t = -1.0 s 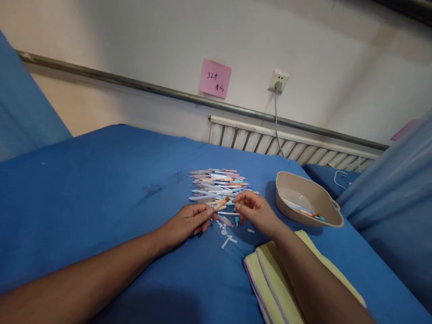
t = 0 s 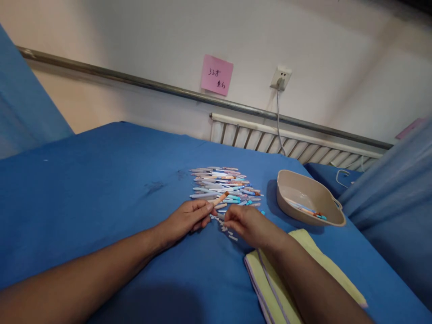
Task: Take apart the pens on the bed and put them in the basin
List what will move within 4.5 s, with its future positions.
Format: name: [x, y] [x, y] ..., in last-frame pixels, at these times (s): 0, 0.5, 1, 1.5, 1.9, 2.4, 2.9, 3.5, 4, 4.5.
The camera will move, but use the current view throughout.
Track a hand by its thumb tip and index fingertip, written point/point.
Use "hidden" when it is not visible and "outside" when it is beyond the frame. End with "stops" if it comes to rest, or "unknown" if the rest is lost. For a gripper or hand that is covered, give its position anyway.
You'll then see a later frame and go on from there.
orange pen with brown end: [220, 199] [223, 207] [223, 209] [222, 208] [223, 210] [222, 204] stops
small brown pen cap: hidden [236, 224] [236, 224] [236, 224] [236, 224] [236, 224] [237, 210] [238, 194] stops
left hand: [214, 204]/[217, 216] [218, 212]/[217, 224] [219, 214]/[213, 227] [217, 214]/[211, 228] [219, 215]/[216, 229] [217, 210]/[219, 220] stops
right hand: [227, 223]/[227, 226] [240, 198]/[236, 199] [239, 201]/[239, 203] [236, 202]/[238, 202] [234, 203]/[239, 205] [248, 213]/[248, 216] [237, 217]/[231, 214] [242, 194]/[243, 190] stops

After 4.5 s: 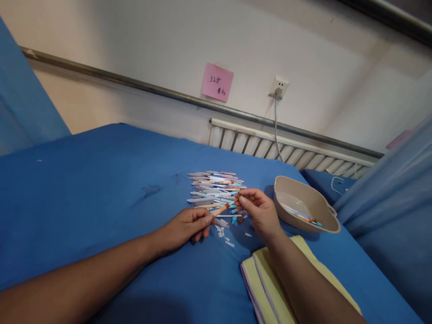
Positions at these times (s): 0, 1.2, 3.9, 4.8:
small brown pen cap: [237, 197] [229, 207] hidden hidden
left hand: [216, 216]/[216, 228] [216, 224]/[211, 231] [251, 191]/[251, 189] [177, 228]/[187, 225]
right hand: [241, 200]/[241, 195] [229, 204]/[233, 199] [244, 188]/[235, 195] [277, 295]/[270, 271]

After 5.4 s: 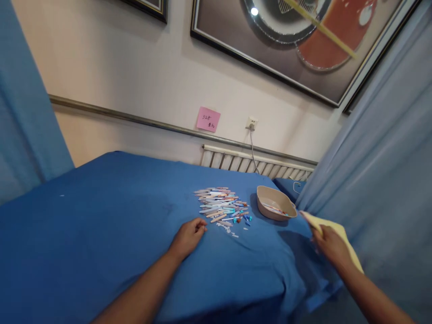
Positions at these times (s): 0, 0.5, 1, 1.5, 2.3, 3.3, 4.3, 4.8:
folded yellow towel: [334, 237] [296, 247] [292, 235] stops
grey translucent pen barrel: [232, 217] [232, 217] [232, 217] [232, 217] [223, 201] [217, 197] [224, 203] [223, 207]
thin white pen refill: hidden [235, 215] [235, 215] [235, 215] [235, 215] [234, 213] [238, 206] [241, 196]
left hand: [205, 227]/[208, 226] [207, 226]/[208, 225] [226, 216]/[227, 216] [227, 219]/[226, 223] [224, 205]/[222, 210] [219, 200]/[217, 201] [227, 202]/[225, 209] [224, 201]/[227, 205]
right hand: [315, 230]/[314, 235] [284, 243]/[281, 247] [240, 195]/[238, 200] [237, 196]/[235, 202] [233, 206]/[232, 210] [233, 210]/[231, 210] [233, 207]/[233, 208] [242, 195]/[239, 199]

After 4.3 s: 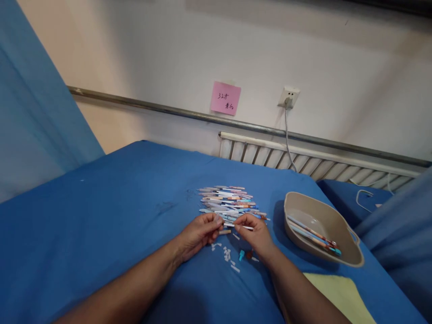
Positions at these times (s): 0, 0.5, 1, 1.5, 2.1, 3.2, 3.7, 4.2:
grey translucent pen barrel: [219, 221] [217, 225] [219, 234] [220, 234] [220, 234] [221, 246] [220, 250] [219, 245]
thin white pen refill: [242, 227] [248, 213] [247, 214] [246, 216] [246, 216] [232, 231] [231, 234] [234, 230]
left hand: [224, 219]/[222, 227] [222, 216]/[228, 220] [225, 227]/[228, 227] [226, 227]/[231, 229] [226, 227]/[232, 230] [229, 235]/[234, 241] [229, 239]/[236, 244] [229, 234]/[233, 239]
right hand: [235, 226]/[236, 226] [252, 210]/[247, 214] [253, 211]/[248, 214] [253, 211]/[248, 216] [251, 211]/[247, 217] [241, 220]/[238, 223] [237, 222]/[238, 226] [239, 221]/[238, 231]

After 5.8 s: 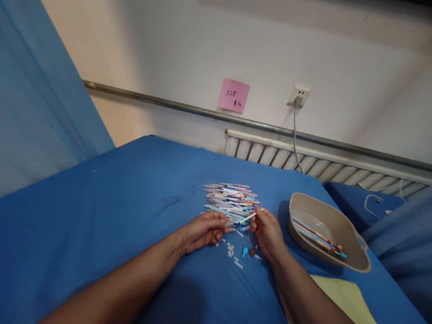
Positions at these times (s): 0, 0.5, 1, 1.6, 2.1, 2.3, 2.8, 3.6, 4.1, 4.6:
grey translucent pen barrel: [223, 224] [219, 213] [220, 215] [221, 217] [221, 217] [221, 217] [219, 213] [224, 215] [225, 232] [231, 231]
thin white pen refill: [250, 216] [248, 218] [246, 219] [246, 219] [246, 219] [246, 218] [245, 218] [251, 212] [237, 225] [242, 221]
left hand: [230, 222]/[228, 224] [230, 222]/[224, 220] [230, 223]/[223, 228] [228, 226]/[219, 232] [228, 225]/[218, 231] [228, 223]/[218, 230] [226, 222]/[220, 227] [230, 218]/[224, 217] [232, 225]/[235, 234] [234, 230]/[236, 236]
right hand: [258, 208]/[255, 216] [255, 209]/[252, 217] [253, 210]/[249, 217] [253, 210]/[249, 218] [253, 210]/[249, 217] [253, 210]/[249, 217] [252, 210]/[249, 218] [261, 208]/[256, 213] [241, 220]/[235, 227] [241, 221]/[235, 221]

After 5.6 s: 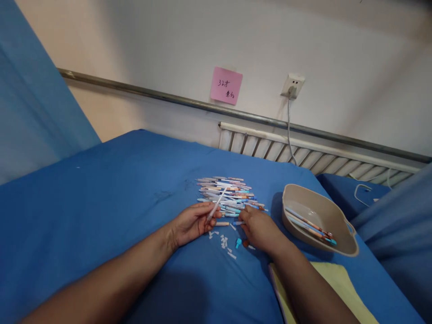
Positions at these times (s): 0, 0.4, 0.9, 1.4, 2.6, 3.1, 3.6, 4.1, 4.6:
grey translucent pen barrel: [213, 212] [214, 214] [221, 211] [215, 205] [218, 206] [218, 209] [221, 214] [219, 211] [217, 211]
thin white pen refill: [221, 196] [223, 198] [230, 202] [224, 195] [227, 201] [228, 206] [231, 212] hidden hidden
short pale blue pen tube: [238, 223] [244, 215] [253, 203] [245, 223] [250, 226] [250, 226] hidden hidden hidden
pale grey pen tube: hidden hidden hidden hidden [245, 199] [242, 205] [242, 211] stops
left hand: [216, 207]/[219, 208] [218, 210]/[219, 210] [221, 212]/[220, 213] [216, 206]/[216, 206] [217, 205]/[216, 210] [220, 210]/[218, 211] [224, 215]/[223, 214] [218, 204]/[221, 212] [221, 212]/[219, 210]
right hand: [245, 225]/[241, 223] [242, 222]/[237, 215] [252, 200]/[251, 198] [245, 212]/[246, 214] [253, 198]/[249, 200] [248, 203]/[246, 206] [239, 212]/[236, 213] stops

